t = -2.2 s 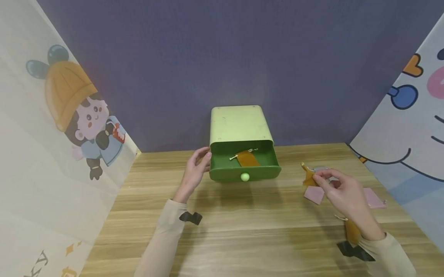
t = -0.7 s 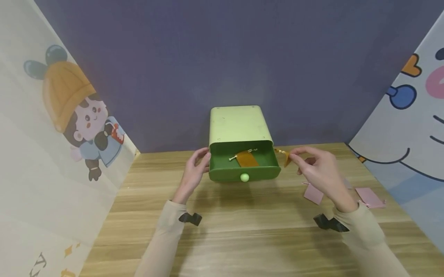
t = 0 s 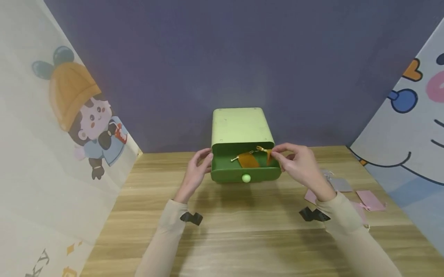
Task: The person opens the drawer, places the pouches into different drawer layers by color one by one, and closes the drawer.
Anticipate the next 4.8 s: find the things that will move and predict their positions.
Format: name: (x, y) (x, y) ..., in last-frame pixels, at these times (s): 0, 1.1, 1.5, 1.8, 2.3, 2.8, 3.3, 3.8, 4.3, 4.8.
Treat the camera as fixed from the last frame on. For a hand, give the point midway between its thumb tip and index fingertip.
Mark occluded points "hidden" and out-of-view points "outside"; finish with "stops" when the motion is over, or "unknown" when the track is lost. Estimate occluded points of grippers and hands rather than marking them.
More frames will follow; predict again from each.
orange drawstring pouch: (268, 155) (254, 161) stops
right hand: (274, 155) (264, 151) (272, 151) (276, 151) (286, 155) (292, 164) (299, 171) (305, 180) (314, 190) (320, 202)

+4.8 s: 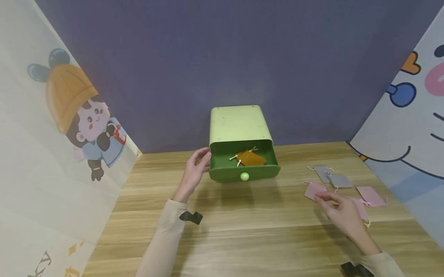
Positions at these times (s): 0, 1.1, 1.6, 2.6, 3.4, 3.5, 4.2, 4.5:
orange drawstring pouch: (359, 223) (359, 223) (355, 221) (341, 223) (326, 198) (321, 195) (305, 175) (296, 170)
pink drawstring pouch: (359, 208) (359, 208) (359, 208) (341, 202) (335, 213) stops
right hand: (319, 198) (343, 217) (350, 218) (345, 210) (336, 197) (335, 194) (323, 174) (316, 168)

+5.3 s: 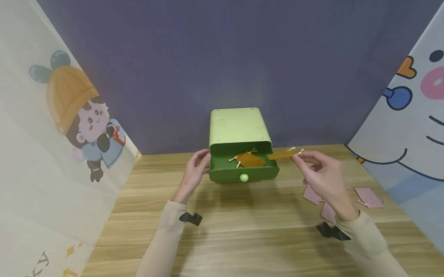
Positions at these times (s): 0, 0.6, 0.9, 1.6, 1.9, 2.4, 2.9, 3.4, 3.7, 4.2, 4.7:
orange drawstring pouch: (281, 155) (273, 153) (264, 152) (255, 151) (253, 151) (253, 148) (249, 150) (251, 156) stops
right hand: (298, 159) (289, 157) (281, 156) (270, 151) (268, 150) (265, 150) (261, 151) (264, 155) (267, 155) (266, 160) (260, 175)

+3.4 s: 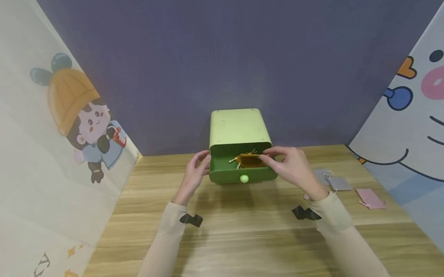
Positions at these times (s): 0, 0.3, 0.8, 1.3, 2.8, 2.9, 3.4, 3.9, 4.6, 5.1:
green drawer with round knob: (244, 175) (244, 175) (244, 175) (244, 175) (244, 172) (243, 171) (243, 168) (243, 165) (242, 161) (241, 155)
right hand: (264, 156) (267, 156) (265, 161) (260, 176) (247, 180) (247, 179) (246, 176) (246, 171) (245, 166) (244, 160)

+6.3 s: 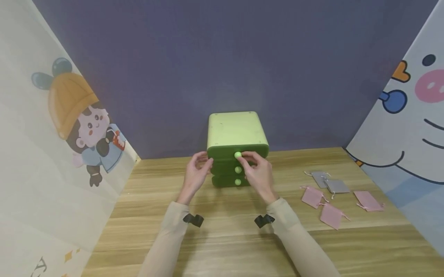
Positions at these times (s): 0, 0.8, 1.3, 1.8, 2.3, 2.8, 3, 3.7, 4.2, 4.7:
green drawer with round knob: (238, 168) (237, 168) (238, 170) (239, 172) (239, 174) (240, 176) (239, 178) (240, 183) (240, 186) (241, 188)
left hand: (211, 157) (211, 156) (211, 156) (211, 163) stops
right hand: (240, 157) (239, 172) (239, 174) (240, 176) (240, 178) (241, 182) (240, 183) (241, 189) (241, 192) (242, 196)

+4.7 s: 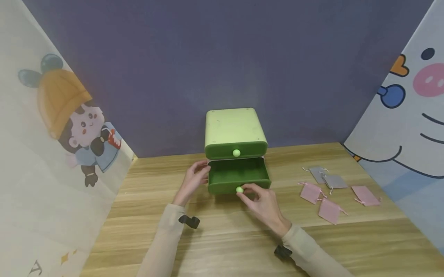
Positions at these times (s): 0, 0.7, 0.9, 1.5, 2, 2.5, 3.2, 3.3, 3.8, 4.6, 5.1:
pink drawstring pouch: (310, 193) (310, 193) (310, 193) (310, 193) (310, 193) (308, 191) (308, 188) (307, 186) (301, 180) (294, 175) (289, 173)
right hand: (241, 194) (258, 193) (265, 193) (288, 188) (305, 190) (310, 195) (310, 195) (309, 193) (309, 185) (303, 181) (298, 180)

